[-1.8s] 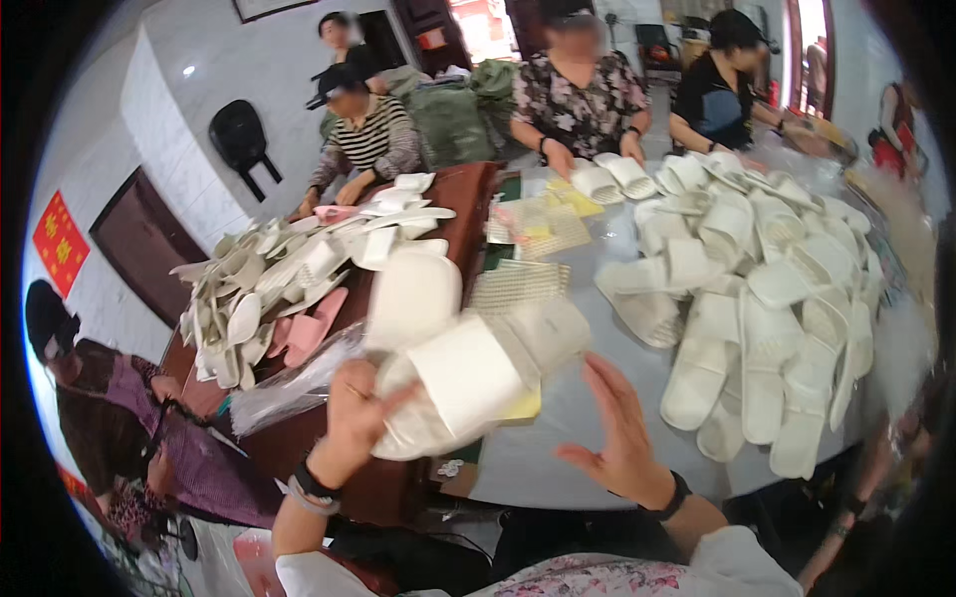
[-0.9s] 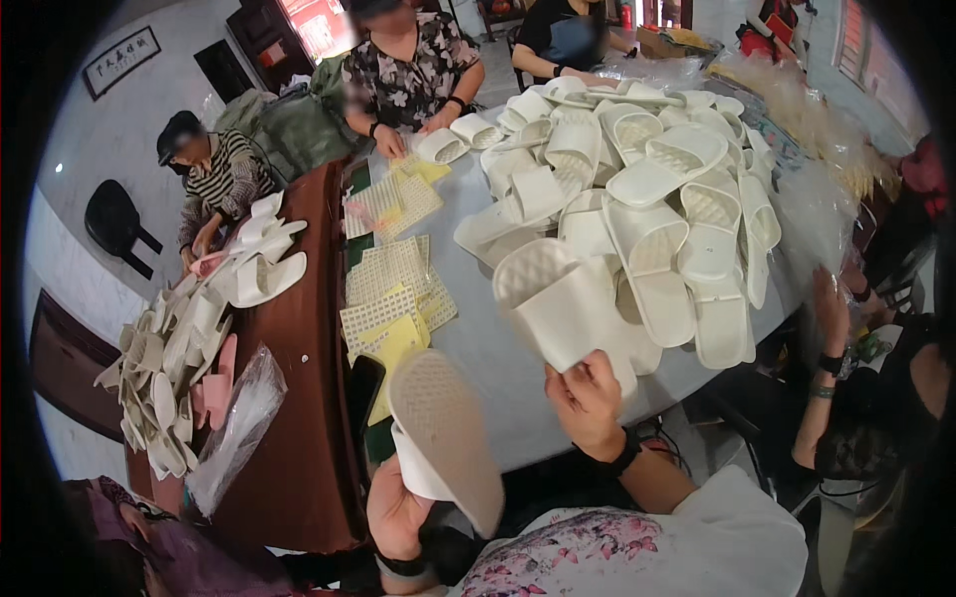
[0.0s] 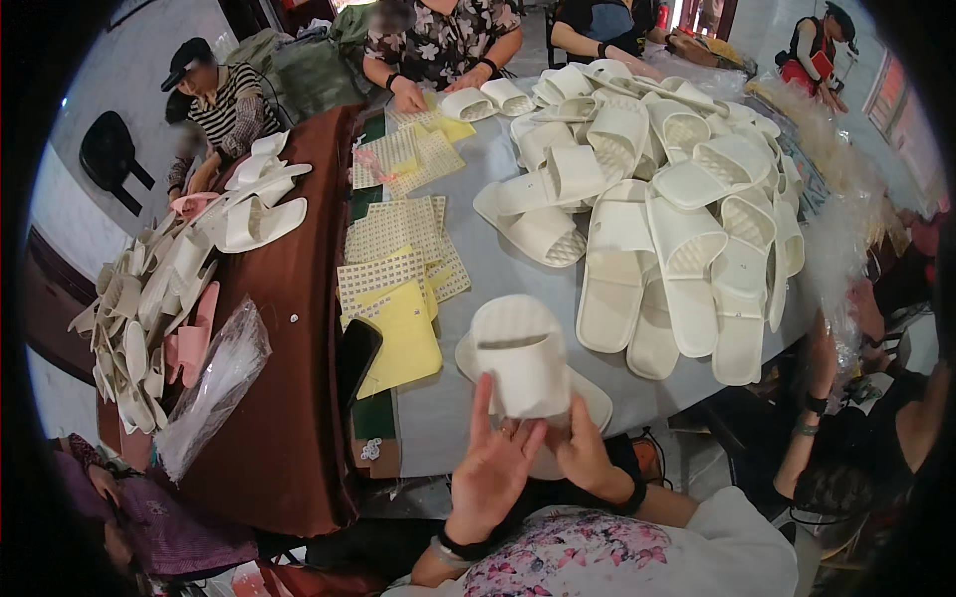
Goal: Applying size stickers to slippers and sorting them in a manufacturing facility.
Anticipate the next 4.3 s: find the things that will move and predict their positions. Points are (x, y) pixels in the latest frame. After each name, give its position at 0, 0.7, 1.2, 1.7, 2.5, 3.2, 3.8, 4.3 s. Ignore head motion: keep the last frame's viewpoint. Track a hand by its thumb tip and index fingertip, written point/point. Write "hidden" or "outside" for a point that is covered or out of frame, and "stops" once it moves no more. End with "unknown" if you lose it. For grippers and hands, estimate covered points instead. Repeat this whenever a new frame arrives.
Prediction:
white slipper (left foot): (520, 366) (607, 318) (581, 362) (405, 388) (450, 378) (474, 371) (466, 316) (466, 316)
white slipper (right foot): (575, 396) (575, 396) (575, 396) (533, 380) (555, 382) (545, 370) stops
left hand: (498, 441)/(493, 381) (512, 391)/(507, 349) (504, 397)/(484, 366) (420, 409)/(445, 394) (387, 431)/(364, 408) (496, 445)/(471, 411) (469, 455)/(446, 430) (491, 424)/(458, 396)
right hand: (547, 430)/(556, 385) (639, 381)/(654, 339) (605, 389)/(600, 354) (555, 395)/(569, 347) (589, 378)/(592, 342) (581, 400)/(581, 389) (570, 417)/(573, 411) (436, 313)/(448, 288)

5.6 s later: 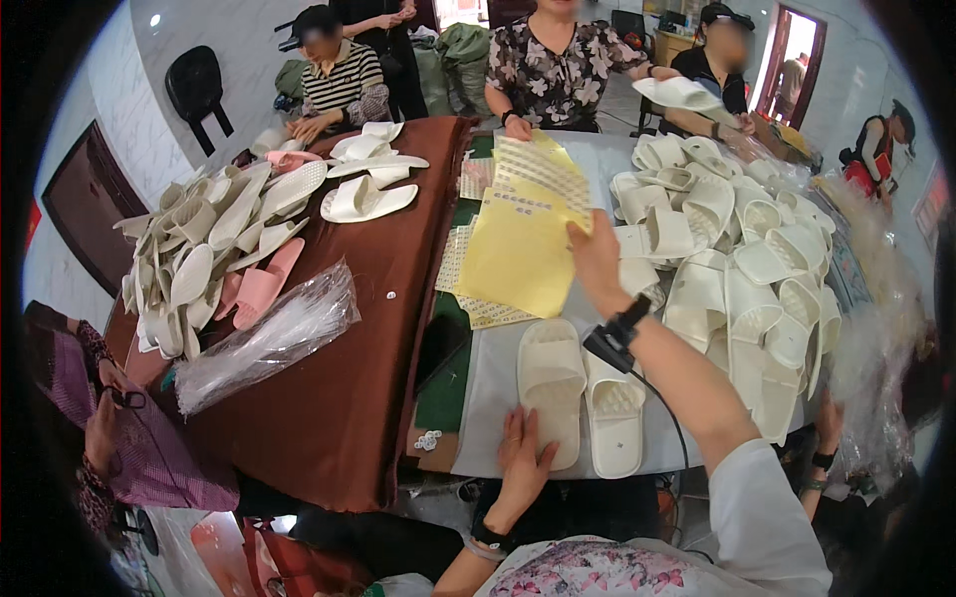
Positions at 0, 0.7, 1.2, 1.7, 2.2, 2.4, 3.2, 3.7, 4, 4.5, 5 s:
yellow size sticker sheets: (523, 231) (535, 399) (534, 444) (570, 435) (576, 435) (544, 429) (573, 432) (571, 434) (569, 434) (573, 431) (581, 439)
left hand: (553, 445)/(533, 412) (498, 416)/(498, 402) (507, 471)/(506, 454) (539, 458)/(537, 444) (548, 460)/(545, 448) (518, 453)/(513, 436) (545, 452)/(541, 450) (546, 453)/(541, 450) (544, 451)/(541, 448) (559, 460)/(555, 451) (555, 459)/(559, 452)
right hand: (571, 229)/(578, 215) (633, 393)/(629, 382) (616, 451)/(622, 448) (616, 455)/(620, 444) (616, 451)/(618, 440) (611, 454)/(617, 448) (632, 447)/(638, 440) (624, 447)/(629, 430) (613, 450)/(623, 434) (591, 459)/(592, 448) (593, 455)/(589, 448)

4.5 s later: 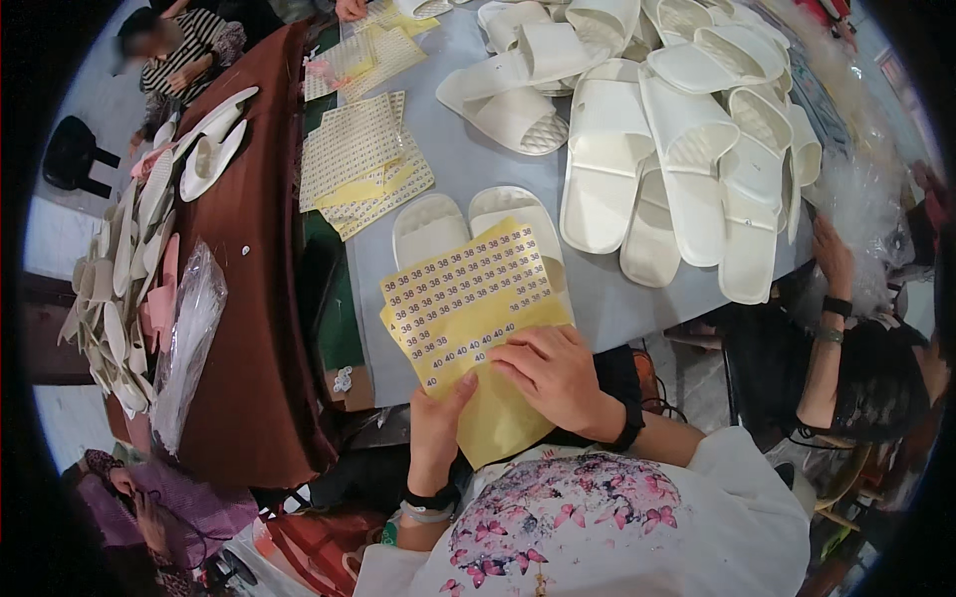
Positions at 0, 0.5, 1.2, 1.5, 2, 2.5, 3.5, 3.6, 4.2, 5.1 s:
white slipper (left foot): (429, 231) (429, 231) (429, 231) (429, 231) (429, 231) (443, 283) (687, 15) (694, 16) (648, 5) (648, 5)
white slipper (right foot): (512, 213) (512, 213) (512, 213) (512, 213) (512, 213) (518, 265) (757, 31) (760, 30) (743, 28) (743, 28)
yellow size sticker sheets: (475, 336) (486, 346) (443, 331) (301, 372) (265, 417) (237, 395) (239, 378) (239, 379) (259, 410) (230, 420)
left hand: (470, 374)/(468, 359) (464, 375)/(472, 360) (426, 375)/(428, 361) (286, 408)/(288, 387) (263, 442)/(267, 420) (251, 438)/(245, 419) (259, 447)/(258, 422) (259, 448)/(258, 424) (258, 446)/(255, 420) (263, 469)/(268, 432)
right hand: (505, 367)/(500, 356) (505, 364)/(496, 357) (525, 366)/(527, 357) (568, 342)/(572, 336) (564, 303)/(566, 292) (458, 322)/(458, 276) (686, 1)/outside (691, 8)/(699, 3) (379, 234)/(347, 193) (232, 153)/(234, 156)

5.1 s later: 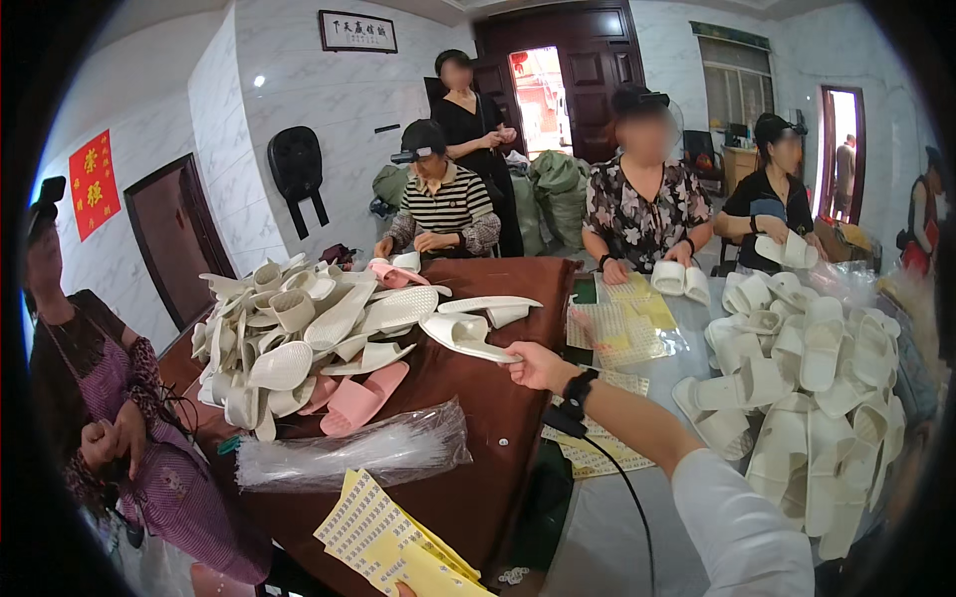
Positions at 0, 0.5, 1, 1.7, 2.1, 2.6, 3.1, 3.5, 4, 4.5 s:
yellow size sticker sheets: (391, 545) (405, 551) (393, 542) (592, 533) (641, 557) (617, 543) (638, 567) (631, 565) (623, 555) (620, 557)
white slipper (left foot): (466, 334) (653, 351) (655, 534) (623, 505) stops
white slipper (right foot): (493, 309) (640, 425) (714, 506) (686, 512) (690, 494) stops
left hand: outside/(412, 573) (393, 580)/(403, 557) (397, 589)/(391, 558) (579, 570)/(584, 559) (610, 562)/(602, 558) (601, 565)/(600, 560) (606, 573)/(606, 566) (601, 573)/(601, 565) stops
right hand: (506, 349)/(505, 352) (720, 415)/(693, 408) (685, 572)/(671, 566) (667, 573)/(690, 537) (672, 575)/(681, 553) (675, 568)/(678, 557) (687, 563)/(687, 551) (681, 568)/(689, 555) (686, 565)/(689, 558) (862, 432)/(874, 416)

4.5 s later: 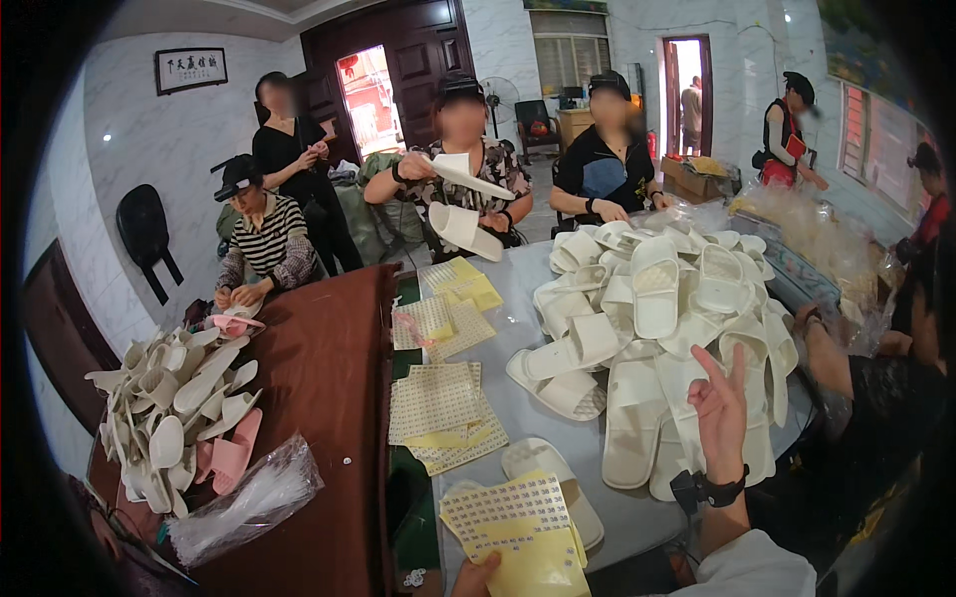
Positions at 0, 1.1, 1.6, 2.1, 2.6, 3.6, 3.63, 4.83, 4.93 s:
yellow size sticker sheets: (517, 534) (508, 540) (509, 541) (512, 544) (514, 548) (520, 535) (522, 535) (498, 542) (501, 541)
left hand: (497, 553)/(503, 545) (491, 557)/(501, 550) (491, 557)/(502, 549) (492, 558)/(500, 549) (492, 558)/(494, 546) (496, 554)/(496, 548) (497, 554)/(498, 548) (473, 562)/(475, 560) (475, 561)/(476, 558)
right hand: (721, 371)/(740, 345) (572, 538)/(564, 518) (575, 536)/(575, 527) (575, 530)/(577, 524) (578, 525)/(578, 520) (579, 523)/(577, 511) (579, 523)/(577, 511) (581, 523)/(583, 520) (580, 522)/(584, 520)

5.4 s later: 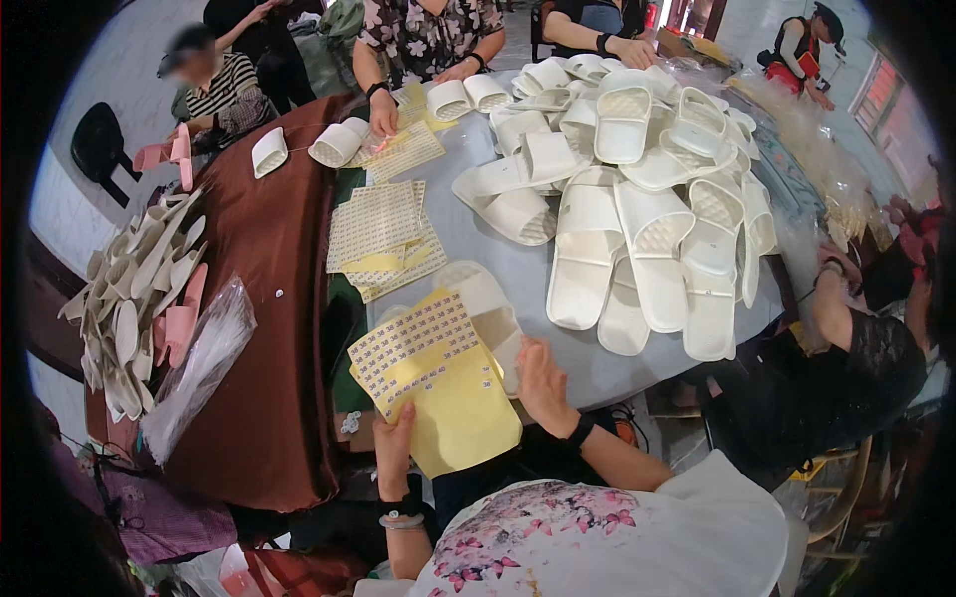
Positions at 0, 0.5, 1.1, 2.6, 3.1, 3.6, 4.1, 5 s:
yellow size sticker sheets: (438, 381) (460, 384) (461, 387) (458, 390) (453, 393) (444, 393) (334, 427) (479, 401)
left hand: (409, 403)/(412, 398) (432, 399)/(436, 399) (432, 403)/(435, 400) (430, 400)/(436, 403) (432, 402)/(436, 401) (421, 419)/(421, 408) (346, 426)/(367, 405) (450, 410)/(449, 407)
right hand: (525, 362)/(526, 357) (517, 361)/(521, 355) (513, 356)/(511, 350) (513, 398)/(506, 360) (513, 404)/(505, 371) (533, 365)/(526, 354) (532, 376)/(525, 365) (533, 362)/(531, 355)

